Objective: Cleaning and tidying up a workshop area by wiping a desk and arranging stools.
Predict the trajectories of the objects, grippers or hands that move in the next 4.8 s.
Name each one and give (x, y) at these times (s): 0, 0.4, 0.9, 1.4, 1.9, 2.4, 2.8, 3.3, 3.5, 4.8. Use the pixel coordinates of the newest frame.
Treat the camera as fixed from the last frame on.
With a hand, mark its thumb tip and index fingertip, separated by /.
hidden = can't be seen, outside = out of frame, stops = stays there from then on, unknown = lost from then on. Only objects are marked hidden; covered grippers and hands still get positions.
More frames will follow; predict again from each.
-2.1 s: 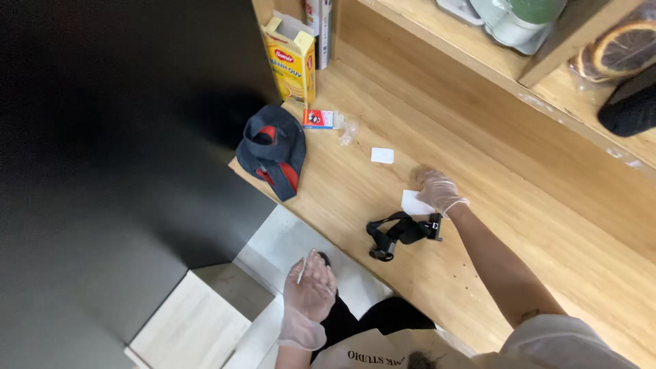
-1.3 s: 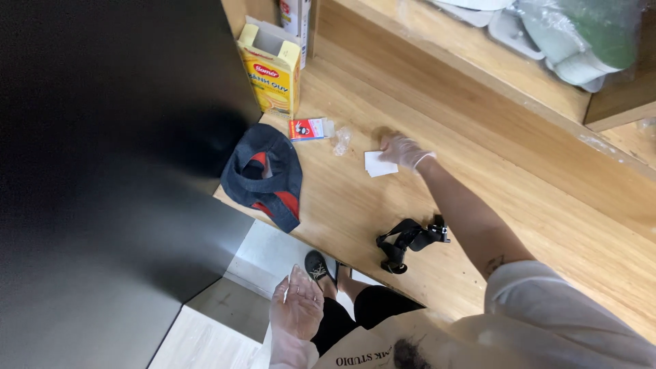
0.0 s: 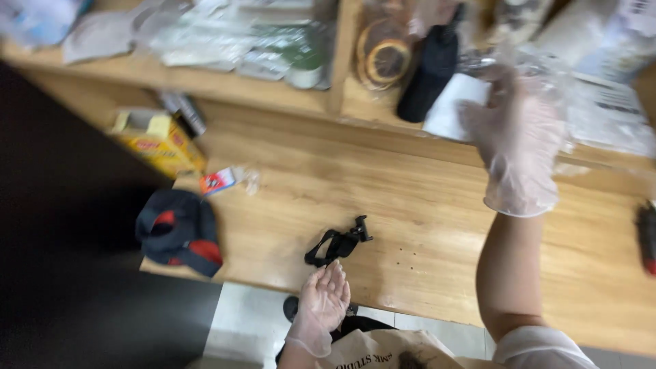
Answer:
small red and blue box: (217, 181) (217, 181) (213, 182) (216, 162) (284, 201) (286, 182) (246, 142) (259, 125) (263, 129) hidden
crumpled clear plastic wrapper: (249, 180) (249, 180) (249, 180) (249, 180) (242, 177) (233, 173) (189, 193) (189, 194) (197, 198) (230, 167)
left hand: (323, 270)/(333, 264) (285, 292)/(292, 282) (228, 285)/(238, 274) (225, 273)/(236, 265) (247, 187)/(236, 160) (215, 181)/(226, 173) (164, 198)/(182, 187) (175, 201)/(190, 197) (183, 206)/(197, 203) (219, 173)/(216, 170)
right hand: (469, 106)/(493, 74) (309, 213)/(312, 195) (232, 186)/(221, 164) (225, 172)/(223, 152) (291, 211)/(300, 192) (290, 191)/(300, 176) (252, 146)/(255, 125) (266, 125)/(272, 103) (271, 128)/(277, 120) (232, 180)/(251, 168)

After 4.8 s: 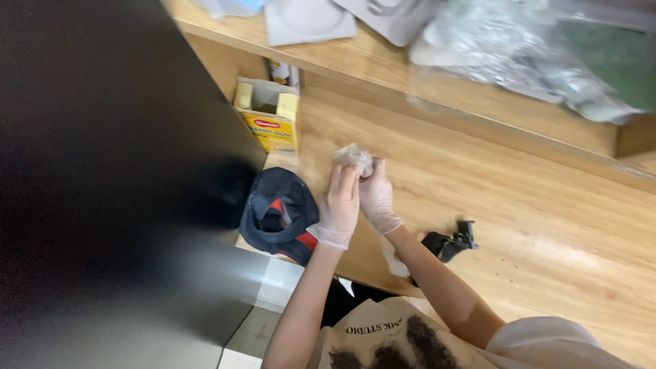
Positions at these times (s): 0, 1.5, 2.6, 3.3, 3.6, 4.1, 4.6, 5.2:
small red and blue box: hidden (384, 115) (376, 102) (376, 102) (376, 102) hidden hidden hidden
black head strap mount: (447, 244) (447, 244) (447, 244) (512, 286) outside outside outside outside
left hand: (355, 173)/(352, 168) (350, 226)/(341, 209) (393, 245)/(373, 218) (496, 297)/(494, 273) outside outside outside outside
right hand: (349, 171)/(369, 159) (383, 120)/(387, 107) (466, 195)/(447, 177) (520, 290)/(527, 277) outside outside outside outside

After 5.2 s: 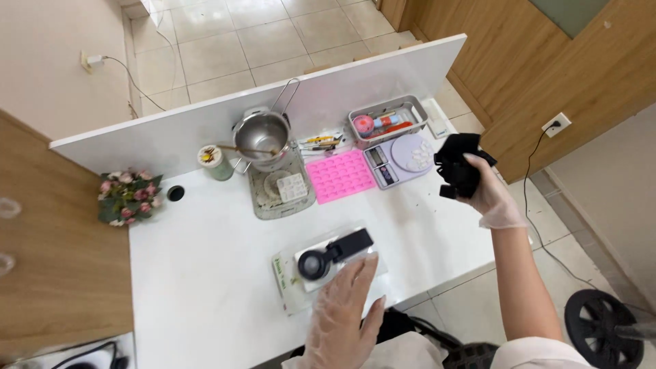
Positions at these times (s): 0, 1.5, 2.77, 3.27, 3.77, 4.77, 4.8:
black head strap mount: (461, 165) (402, 115) stops
white remote control: (436, 118) hidden (435, 116) (434, 116) (463, 161) (582, 158) (590, 157)
left hand: (383, 303)/(370, 257) (370, 232)/(354, 205) unknown
right hand: (469, 157)/(455, 157) (417, 102)/(420, 90) (436, 128)/(447, 118) (433, 131)/(450, 113) (472, 160)/(451, 150) outside/(599, 127) outside/(611, 129)

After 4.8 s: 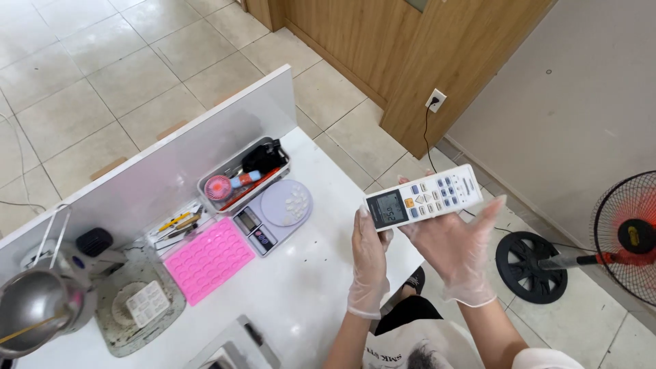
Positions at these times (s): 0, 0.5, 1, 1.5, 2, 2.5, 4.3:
white remote control: (422, 198) (558, 139) (512, 78) outside outside outside outside
left hand: (362, 210)/(379, 211) (536, 95)/(524, 114) (496, 39)/(489, 60) outside outside (150, 36)/(160, 39) outside
right hand: (508, 202)/(421, 178) (585, 127)/(538, 136) (526, 68)/(495, 75) outside outside outside outside

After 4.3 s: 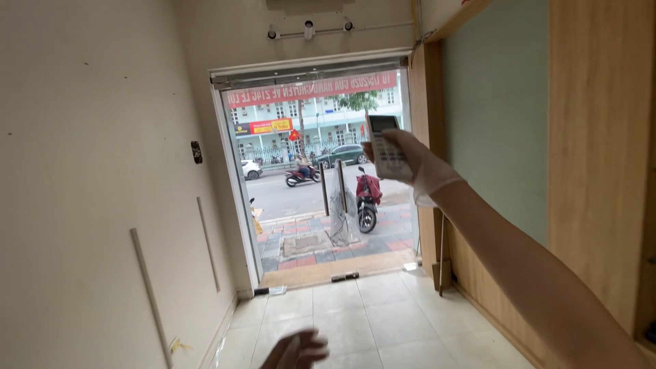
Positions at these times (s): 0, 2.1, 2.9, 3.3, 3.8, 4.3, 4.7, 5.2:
white remote control: (387, 148) (340, 184) outside hidden hidden hidden hidden hidden
right hand: (385, 132)/(370, 142) (338, 171)/(332, 180) outside unknown

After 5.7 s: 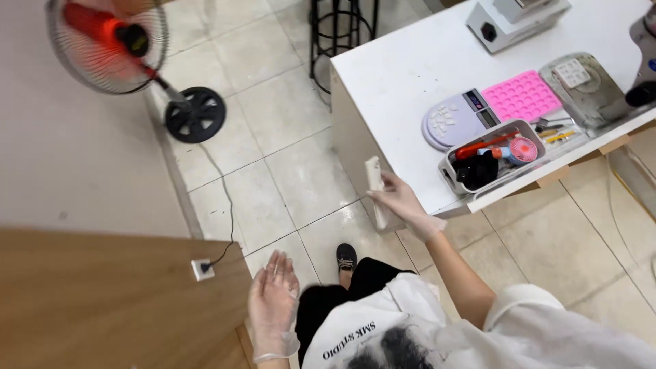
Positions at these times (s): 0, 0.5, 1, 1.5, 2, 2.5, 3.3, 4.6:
white remote control: (376, 192) (404, 134) (417, 150) (424, 136) hidden hidden hidden hidden
left hand: (264, 270)/(278, 254) (265, 116)/(282, 119) (301, 69)/(315, 79) (292, 44)/(305, 51) outside outside outside outside
right hand: (372, 194)/(381, 175) (396, 161)/(409, 138) (409, 175)/(425, 153) (381, 110)/(401, 96) outside outside outside outside

